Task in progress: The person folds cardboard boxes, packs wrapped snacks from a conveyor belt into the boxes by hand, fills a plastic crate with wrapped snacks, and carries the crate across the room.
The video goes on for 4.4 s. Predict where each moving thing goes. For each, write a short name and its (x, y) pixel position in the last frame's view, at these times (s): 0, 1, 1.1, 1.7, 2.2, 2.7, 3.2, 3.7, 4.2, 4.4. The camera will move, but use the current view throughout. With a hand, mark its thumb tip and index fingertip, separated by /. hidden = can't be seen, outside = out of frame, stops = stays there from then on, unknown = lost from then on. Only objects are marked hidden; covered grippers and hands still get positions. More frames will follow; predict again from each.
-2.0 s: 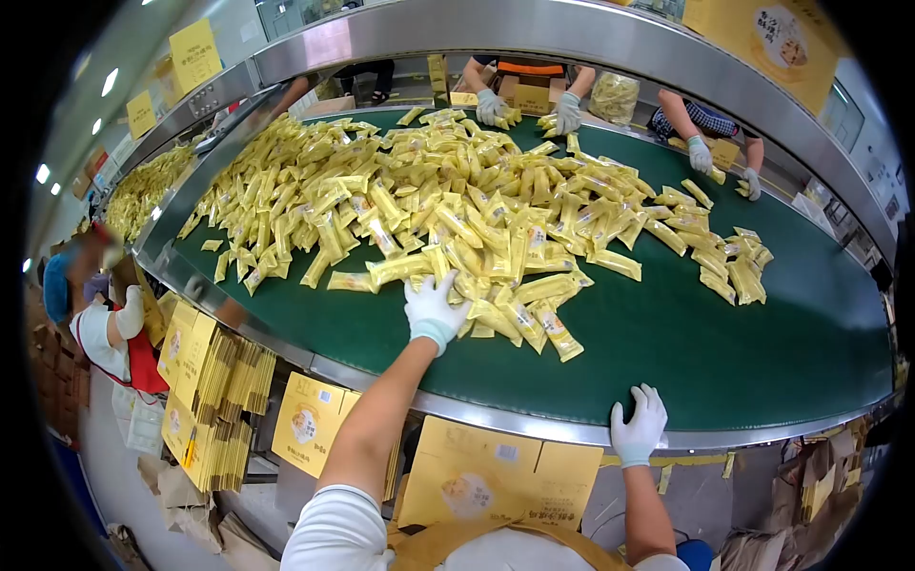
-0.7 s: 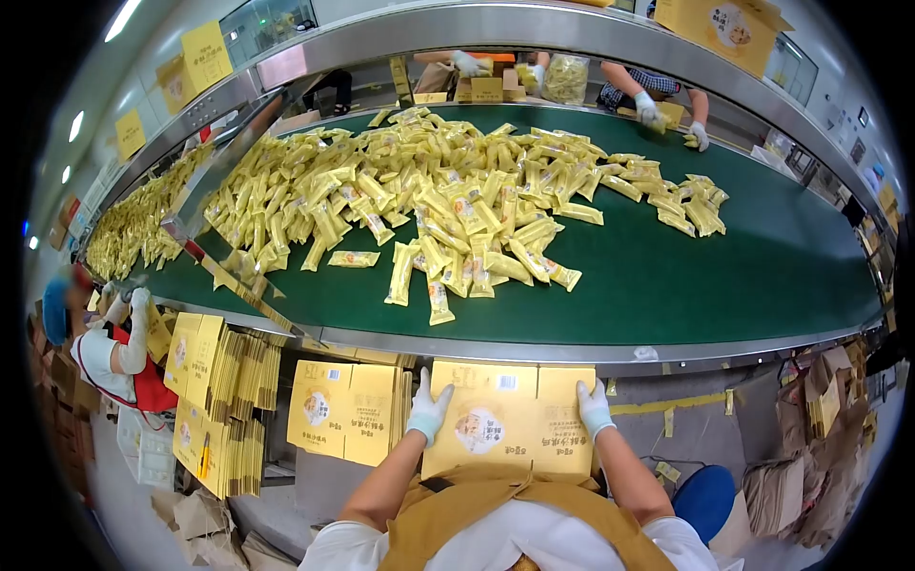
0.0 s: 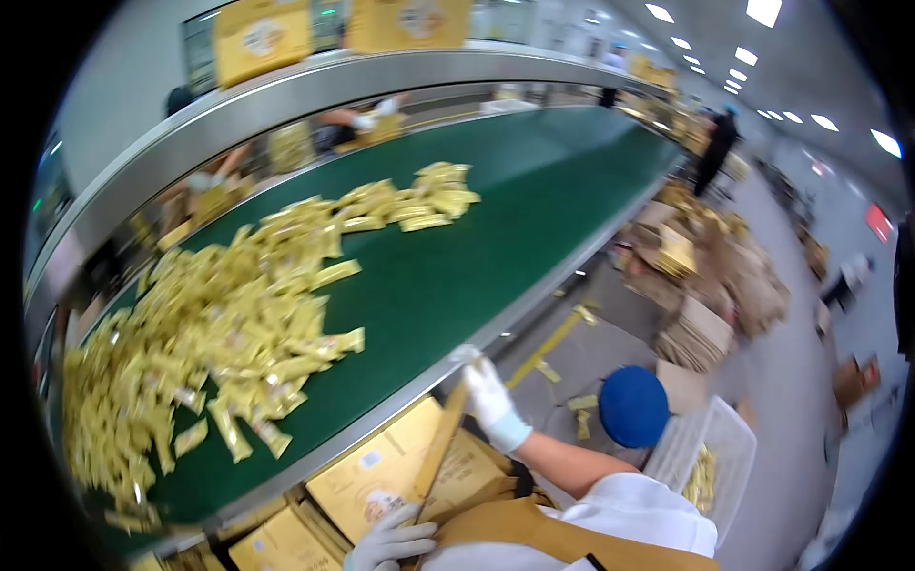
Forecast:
yellow cardboard box: (437, 454) (391, 477) (394, 472) (404, 460) (391, 464) (418, 461) (403, 480) stops
left hand: (410, 569)/(420, 533) (400, 517)/(382, 508) (402, 500)/(388, 479) (416, 510)/(392, 454) (386, 495)/(347, 434) (357, 494)/(380, 481) (363, 491)/(359, 492) (358, 503)/(342, 489) (272, 389)/(242, 378) (282, 394)/(262, 379)
right hand: (468, 369)/(469, 353) (424, 499)/(412, 470) (440, 509)/(413, 477) (409, 470)/(398, 423) (449, 389)/(435, 385) (441, 438)/(444, 382) (403, 472)/(390, 413) (430, 437)/(423, 411) (306, 379)/(290, 341) (312, 380)/(295, 352)

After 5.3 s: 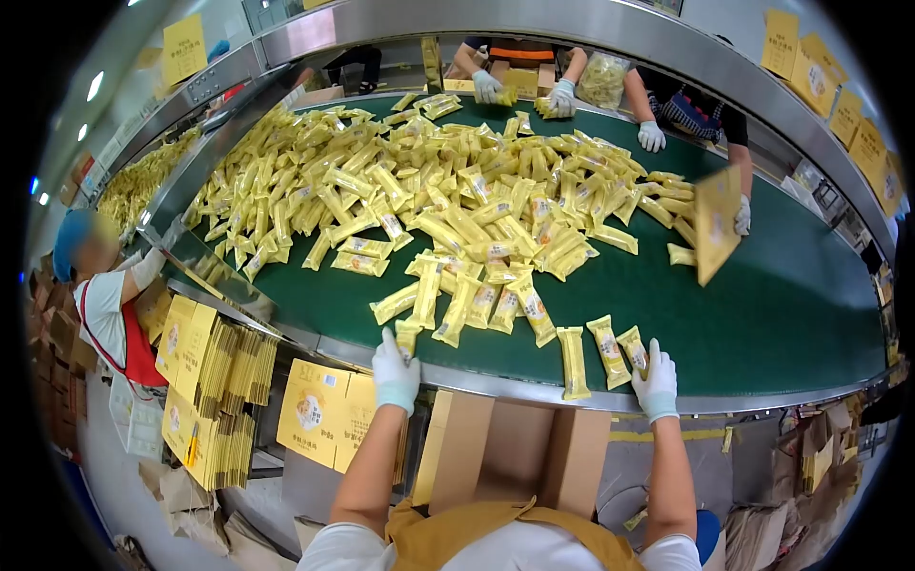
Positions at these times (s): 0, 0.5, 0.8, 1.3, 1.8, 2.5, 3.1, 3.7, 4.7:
bunch of yellow wrapped snacks: (407, 338) (450, 296) (449, 297) (425, 284) (428, 295) (440, 320) (413, 295) (422, 304) (424, 315)
bunch of yellow wrapped snacks: (632, 350) (613, 338) (604, 332) (581, 344) (578, 337) (587, 346) (534, 322) (513, 315) (602, 339)
left hand: (411, 362)/(383, 325) (473, 320)/(451, 291) (477, 320)/(454, 301) (440, 302)/(417, 284) (439, 313)/(428, 289) (458, 349)/(432, 299) (438, 315)/(415, 293) (450, 334)/(419, 296) (453, 336)/(404, 291)
right hand: (638, 372)/(653, 343) (616, 352)/(632, 341) (603, 356)/(618, 339) (573, 361)/(599, 342) (568, 356)/(593, 339) (583, 377)/(605, 329) (519, 331)/(521, 317) (495, 335)/(503, 308) (595, 364)/(621, 315)

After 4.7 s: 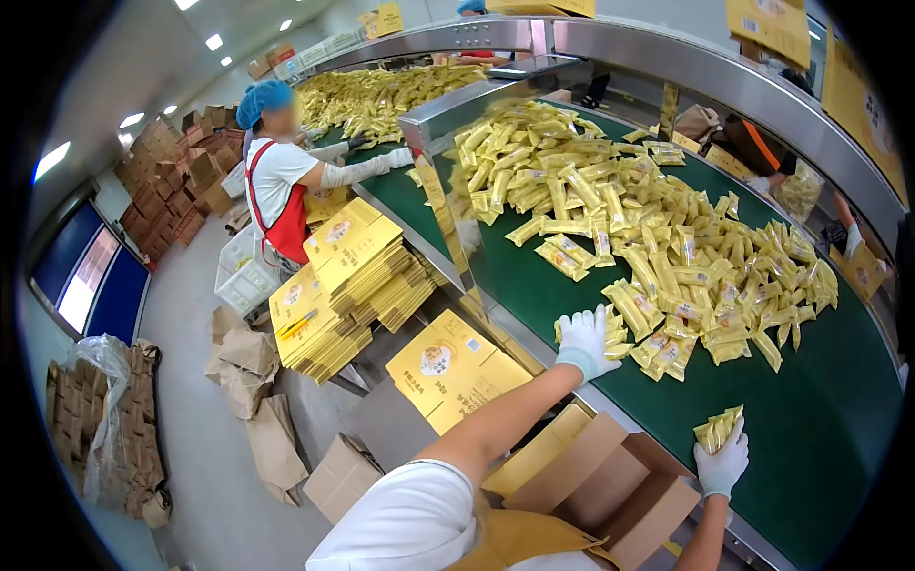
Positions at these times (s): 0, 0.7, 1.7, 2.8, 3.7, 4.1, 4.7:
bunch of yellow wrapped snacks: (603, 334) (605, 335) (573, 341) (609, 467) (622, 446) stops
bunch of yellow wrapped snacks: (719, 431) (717, 432) (704, 482) (553, 508) (583, 484) stops
bunch of yellow wrapped snacks: hidden hidden hidden hidden hidden (629, 327) (580, 299)
bunch of yellow wrapped snacks: hidden hidden hidden hidden hidden (702, 362) (716, 415)
left hand: (617, 364)/(598, 305) (617, 361)/(600, 303) (562, 307)/(594, 318) (614, 480)/(646, 463) (668, 351)/(662, 296) (625, 381)/(637, 358) (577, 322)/(572, 284)
right hand: (703, 449)/(745, 417) (697, 449)/(737, 420) (695, 520)/(719, 461) (536, 528)/(562, 504) (677, 326)/(711, 303) (690, 388)/(712, 368) (707, 431)/(726, 421)

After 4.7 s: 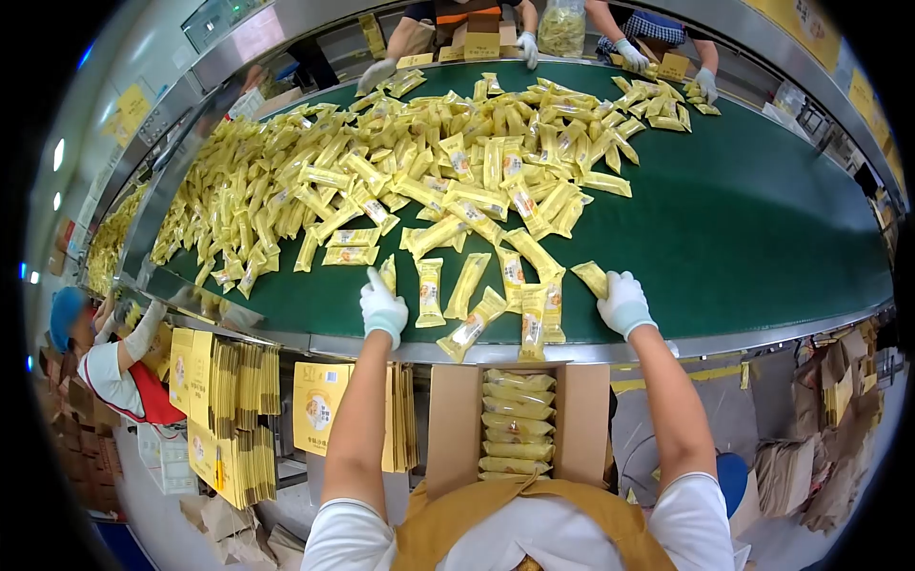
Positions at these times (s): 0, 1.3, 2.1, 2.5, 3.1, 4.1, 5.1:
bunch of yellow wrapped snacks: (386, 277) (407, 276) (405, 296) (410, 295) (355, 268) (447, 295) (401, 289)
bunch of yellow wrapped snacks: (593, 280) (577, 286) (543, 251) (501, 314) (474, 331) (495, 296) (567, 292)
left hand: (398, 299)/(370, 270) (402, 288)/(399, 260) (425, 318)/(401, 281) (388, 281)/(429, 276) (359, 295)/(344, 248) (451, 330)/(443, 287) (414, 295)/(394, 261)
right hand: (596, 300)/(609, 277) (590, 303)/(592, 285) (529, 268)/(548, 256) (493, 327)/(495, 319) (494, 353)/(490, 314) (501, 326)/(499, 280) (568, 275)/(554, 263)

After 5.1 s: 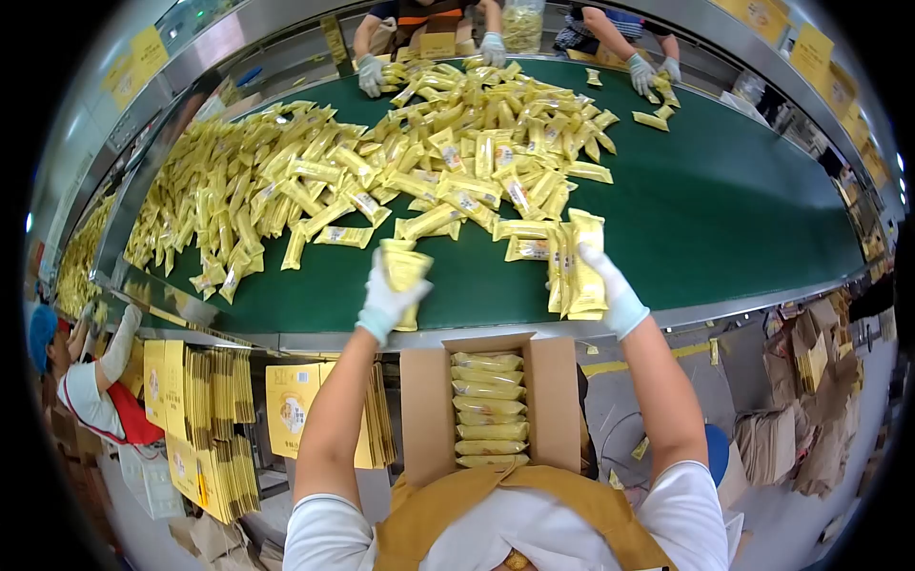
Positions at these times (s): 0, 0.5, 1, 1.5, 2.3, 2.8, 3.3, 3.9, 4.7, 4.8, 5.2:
bunch of yellow wrapped snacks: (403, 278) (375, 319) (503, 401) (484, 386) (452, 383) (452, 383) (452, 383) (452, 383) (452, 383) (452, 383) hidden
bunch of yellow wrapped snacks: (578, 266) (472, 426) (466, 452) (457, 436) (464, 440) (464, 440) (464, 440) (464, 440) (464, 440) (464, 440) hidden
bunch of yellow wrapped snacks: hidden hidden hidden hidden (428, 218) (417, 274) (414, 279) (407, 276) (359, 282) (342, 278) (447, 387)
bunch of yellow wrapped snacks: hidden hidden hidden hidden (533, 231) (519, 264) (483, 225) (508, 236) (455, 293) (388, 381) (412, 462)
left hand: (420, 282)/(394, 251) (306, 296)/(380, 269) (497, 429)/(500, 362) (477, 409)/(484, 346) (430, 238)/(414, 201) (411, 294)/(410, 264) (410, 299)/(400, 277) (404, 292)/(393, 273) (364, 308)/(346, 267) (353, 303)/(330, 260) (435, 419)/(445, 361)
right hand: (580, 249)/(560, 241) (496, 451)/(458, 398) (472, 457)/(459, 434) (460, 437)/(461, 429) (486, 249)/(504, 213) (543, 306)/(547, 269) (514, 241)/(514, 231) (533, 252)/(532, 234) (507, 343)/(520, 254) (483, 405)/(463, 324) (445, 467)/(439, 426)

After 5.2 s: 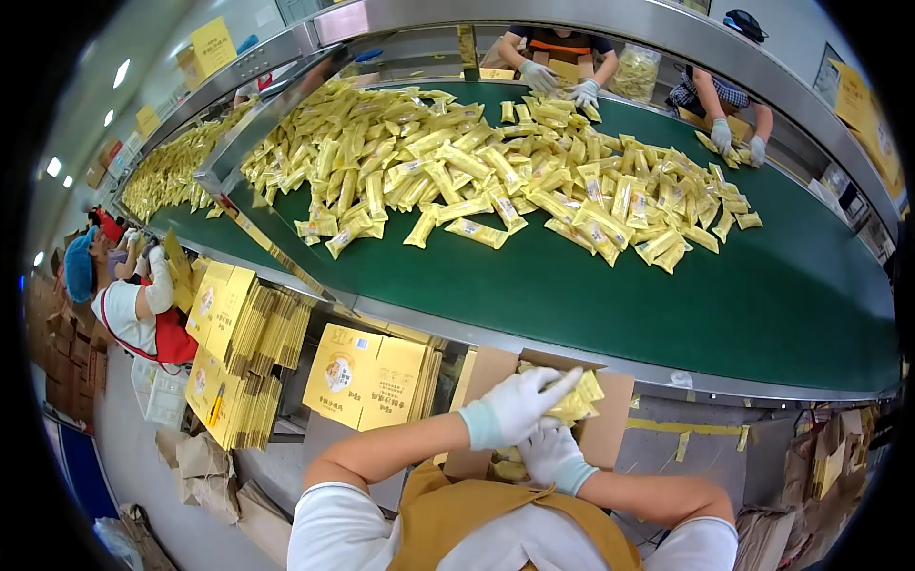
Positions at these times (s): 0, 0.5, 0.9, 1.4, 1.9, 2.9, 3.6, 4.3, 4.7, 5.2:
yellow cardboard box: (540, 421) (540, 421) (537, 437) (566, 374) (598, 37) hidden hidden outside stops
yellow cardboard box: hidden hidden hidden (522, 424) (522, 424) (518, 413) (554, 427) (555, 440) (504, 417) (520, 417)
bunch of yellow wrapped snacks: (569, 395) (546, 395) (550, 416) (550, 416) (550, 416) hidden hidden hidden hidden hidden
bunch of yellow wrapped snacks: (518, 457) (536, 469) (536, 469) (536, 469) (536, 469) hidden hidden hidden hidden hidden
left hand: (545, 423)/(577, 372) (555, 475)/(566, 412) (503, 420)/(508, 381) (532, 423)/(529, 388) (493, 98)/(498, 67) (458, 381)/(438, 374) (421, 407)/(474, 419) (454, 489)/(478, 477) (466, 441)/(457, 429) (492, 436)/(511, 401)
right hand: (519, 472)/(526, 432) (586, 404)/(606, 384) (592, 390)/(592, 381) (639, 364)/(641, 366) (744, 85)/(725, 55) (631, 385)/(632, 397) (676, 411)/(674, 387) (614, 417)/(628, 405) (519, 466)/(536, 439) (523, 434)/(589, 379)

